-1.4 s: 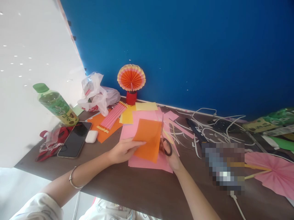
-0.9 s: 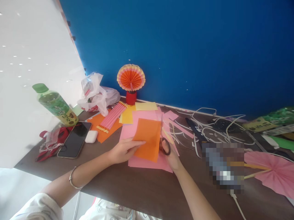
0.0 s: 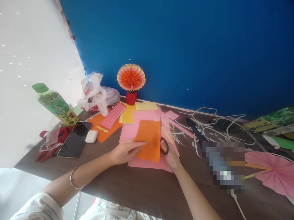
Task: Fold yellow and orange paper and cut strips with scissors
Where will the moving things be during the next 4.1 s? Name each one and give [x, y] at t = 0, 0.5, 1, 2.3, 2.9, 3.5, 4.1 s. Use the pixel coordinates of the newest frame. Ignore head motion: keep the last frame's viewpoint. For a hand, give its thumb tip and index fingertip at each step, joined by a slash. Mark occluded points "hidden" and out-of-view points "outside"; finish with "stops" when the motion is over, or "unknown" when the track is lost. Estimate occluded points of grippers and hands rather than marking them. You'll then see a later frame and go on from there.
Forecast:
orange paper sheet: [148, 140] [146, 133] [143, 130] [141, 130] [137, 127] [128, 116] [133, 120]
black-handled scissors: [162, 139] [164, 134] [166, 134] [175, 132] [176, 133] [155, 145] [155, 145]
left hand: [139, 148]/[146, 144] [135, 141]/[142, 137] [132, 137]/[139, 133] [130, 135]/[137, 132] [128, 132]/[134, 127] [127, 127]/[125, 118] [132, 132]/[131, 122]
right hand: [160, 139]/[151, 136] [163, 136]/[160, 144] [165, 135]/[162, 142] [170, 136]/[172, 136] [173, 137]/[182, 131] [152, 146]/[159, 154] [154, 144]/[152, 152]

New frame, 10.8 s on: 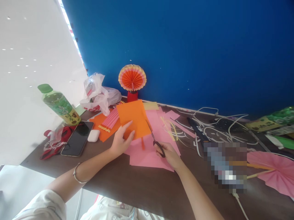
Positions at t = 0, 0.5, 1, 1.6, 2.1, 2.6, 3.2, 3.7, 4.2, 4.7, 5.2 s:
orange paper sheet: [134, 120] [135, 121] [136, 122] [137, 123] [138, 123] [139, 124] [140, 125] [141, 126] [142, 127] [145, 132] [147, 134]
black-handled scissors: [155, 142] [155, 142] [155, 142] [155, 141] [155, 141] [155, 141] [156, 142] [156, 141] [157, 141] [160, 141] [162, 141]
left hand: [132, 131]/[131, 122] [133, 132]/[133, 123] [133, 133]/[133, 123] [134, 134]/[134, 124] [135, 134]/[135, 125] [136, 135]/[137, 126] [136, 136]/[138, 127] [137, 138]/[139, 127] [137, 139]/[140, 129] [139, 143]/[143, 133] [140, 145]/[144, 135]
right hand: [154, 145]/[161, 151] [154, 144]/[159, 151] [154, 144]/[158, 150] [154, 143]/[158, 151] [154, 143]/[159, 151] [154, 142]/[158, 150] [153, 142]/[158, 150] [154, 142]/[159, 150] [155, 141]/[160, 151] [159, 139]/[155, 148] [159, 138]/[149, 136]

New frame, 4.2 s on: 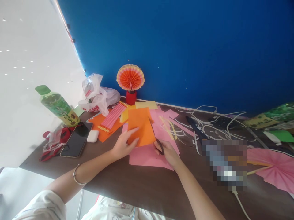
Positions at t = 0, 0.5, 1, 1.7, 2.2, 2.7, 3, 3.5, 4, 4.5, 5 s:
orange paper sheet: [141, 126] [144, 131] [146, 134] [146, 134] [141, 129] [142, 129] [138, 128] [135, 133] [136, 136] stops
left hand: [137, 139]/[139, 128] [138, 143]/[142, 133] [140, 145]/[143, 135] [140, 145]/[143, 135] [137, 140]/[139, 129] [138, 140]/[140, 130] [131, 132]/[132, 121] [131, 128]/[132, 129] [133, 130]/[133, 131] [134, 133]/[135, 135] [134, 133]/[135, 136]
right hand: [154, 141]/[159, 150] [158, 138]/[154, 147] [158, 137]/[148, 135] [158, 137]/[149, 134] [156, 139]/[157, 150] [156, 139]/[158, 150] [155, 141]/[158, 150] [152, 144]/[158, 153] [152, 144]/[153, 153] [153, 144]/[152, 152] [153, 143]/[150, 150]

